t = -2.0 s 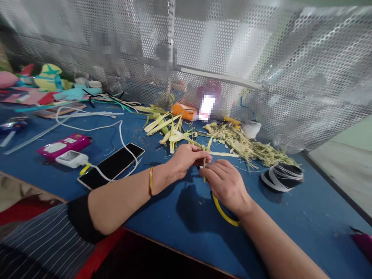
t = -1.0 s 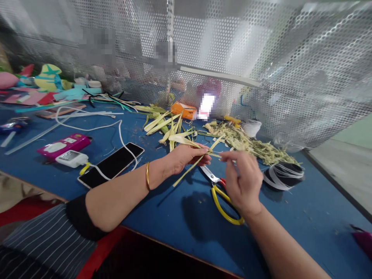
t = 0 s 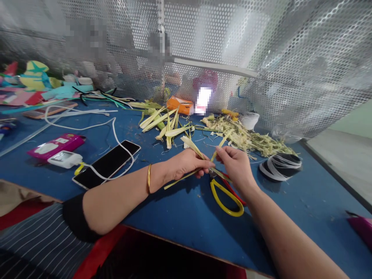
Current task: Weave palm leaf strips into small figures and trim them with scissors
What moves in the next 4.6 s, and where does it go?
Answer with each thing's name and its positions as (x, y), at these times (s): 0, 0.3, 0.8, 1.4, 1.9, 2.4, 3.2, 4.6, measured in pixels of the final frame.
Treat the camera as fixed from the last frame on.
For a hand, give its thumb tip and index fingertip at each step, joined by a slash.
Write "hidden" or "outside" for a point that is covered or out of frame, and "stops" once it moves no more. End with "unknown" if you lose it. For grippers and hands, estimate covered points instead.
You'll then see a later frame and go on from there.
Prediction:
woven palm leaf strips: (210, 164) (210, 163) (217, 167) (216, 173) (218, 169) (217, 178) (217, 178) (214, 160)
left hand: (218, 165)/(210, 169) (216, 167)/(208, 173) (221, 171)/(210, 177) (223, 178)/(206, 184) (226, 164)/(217, 180) (224, 185)/(213, 191) (230, 188)/(212, 191) (221, 155)/(220, 168)
right hand: (216, 147)/(219, 159) (210, 153)/(209, 155) (216, 150)/(223, 159) (218, 150)/(221, 158) (220, 146)/(225, 157) (213, 152)/(218, 161) (216, 151)/(220, 160) (227, 140)/(227, 152)

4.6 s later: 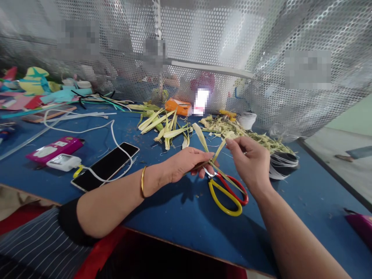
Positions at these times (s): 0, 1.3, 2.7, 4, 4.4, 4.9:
woven palm leaf strips: (212, 160) (207, 148) (204, 147) (212, 162) (212, 160) (208, 149)
left hand: (218, 156)/(218, 168) (212, 151)/(214, 151) (208, 148)/(204, 154) (214, 167)/(213, 176) (216, 164)/(215, 172) (211, 151)/(215, 151)
right hand: (225, 141)/(225, 152) (204, 158)/(202, 165) (215, 156)/(215, 166) (210, 153)/(213, 161) (217, 149)/(216, 156) (200, 159)/(201, 170)

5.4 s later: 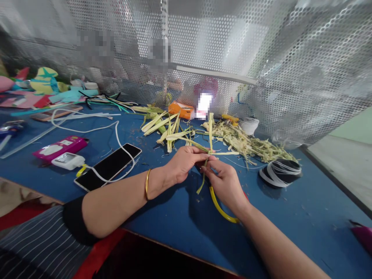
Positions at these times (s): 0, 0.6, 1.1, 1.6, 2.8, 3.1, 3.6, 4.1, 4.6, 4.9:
woven palm leaf strips: (209, 154) (208, 150) (205, 154) (204, 153) (209, 158) (210, 157) (207, 158) (209, 159) (209, 162) (208, 163)
left hand: (214, 157)/(217, 155) (211, 152)/(210, 154) (208, 154)/(208, 160) (204, 147)/(206, 154) (211, 157)/(211, 157) (213, 154)/(214, 157) (210, 156)/(211, 159) (212, 157)/(213, 163) (212, 160)/(212, 168) (211, 161)/(211, 169)
right hand: (205, 167)/(213, 179) (213, 156)/(216, 157) (206, 165)/(209, 178) (208, 164)/(208, 174) (211, 159)/(207, 164) (211, 158)/(208, 163) (209, 159)/(206, 156) (214, 154)/(212, 156) (217, 151)/(214, 155) (219, 150)/(219, 163)

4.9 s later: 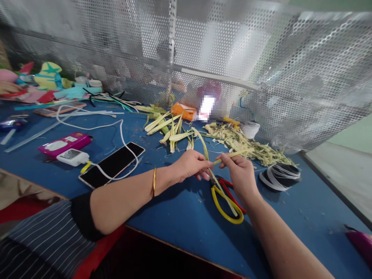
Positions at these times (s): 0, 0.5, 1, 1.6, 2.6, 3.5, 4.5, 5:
woven palm leaf strips: (211, 164) (208, 154) (216, 151) (207, 160) (206, 156) stops
left hand: (213, 163)/(213, 170) (211, 158)/(213, 157) (203, 145)/(210, 149) (213, 155)/(214, 159) (208, 155)/(211, 155) (208, 157)/(211, 158) (207, 156)/(209, 160) (209, 156)/(211, 155)
right hand: (222, 152)/(221, 165) (216, 157)/(216, 159) (228, 153)/(223, 155) (223, 158)/(217, 154) (203, 166)/(205, 180) (203, 169)/(205, 178) (205, 169)/(205, 174) (208, 167)/(208, 172)

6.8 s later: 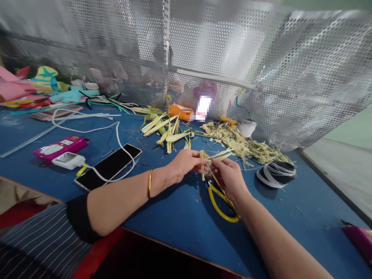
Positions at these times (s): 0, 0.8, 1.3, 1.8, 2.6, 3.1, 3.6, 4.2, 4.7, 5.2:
woven palm leaf strips: (206, 159) (204, 158) (208, 160) (204, 155) (207, 157) (209, 161) (209, 160) (213, 175) (212, 178) (207, 174)
left hand: (209, 160)/(211, 160) (204, 161)/(203, 159) (210, 167)/(211, 163) (204, 155)/(204, 157) (206, 158)/(205, 160) (208, 163)/(208, 164) (206, 163)/(208, 164) (207, 178)/(209, 184) (211, 184)/(208, 188) (209, 182)/(206, 189)
right hand: (211, 157)/(212, 163) (209, 160)/(205, 162) (211, 159)/(215, 167) (217, 160)/(216, 156) (215, 159)/(215, 168) (212, 162)/(216, 173) (210, 163)/(212, 160) (213, 158)/(218, 166) (213, 154)/(216, 164) (211, 157)/(212, 166)

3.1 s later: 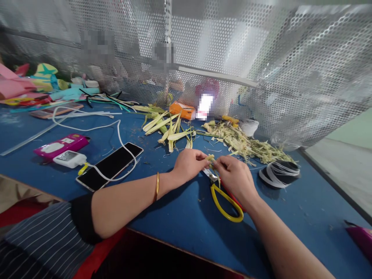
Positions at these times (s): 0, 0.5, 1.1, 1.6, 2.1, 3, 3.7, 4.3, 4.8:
woven palm leaf strips: (211, 160) (211, 160) (216, 175) (215, 177) (210, 173) (210, 163) (206, 155) stops
left hand: (210, 162)/(211, 163) (208, 162)/(211, 163) (210, 177)/(212, 183) (213, 184)/(210, 187) (212, 181)/(209, 188) (212, 166)/(209, 175) (213, 157)/(209, 163) (211, 155)/(208, 158) (207, 155)/(207, 158)
right hand: (215, 162)/(218, 173) (212, 163)/(215, 159) (216, 158)/(220, 166) (216, 153)/(219, 164) (213, 156)/(214, 165) (217, 153)/(215, 159) (205, 170)/(198, 170) (205, 170)/(198, 174) (201, 178)/(191, 181)

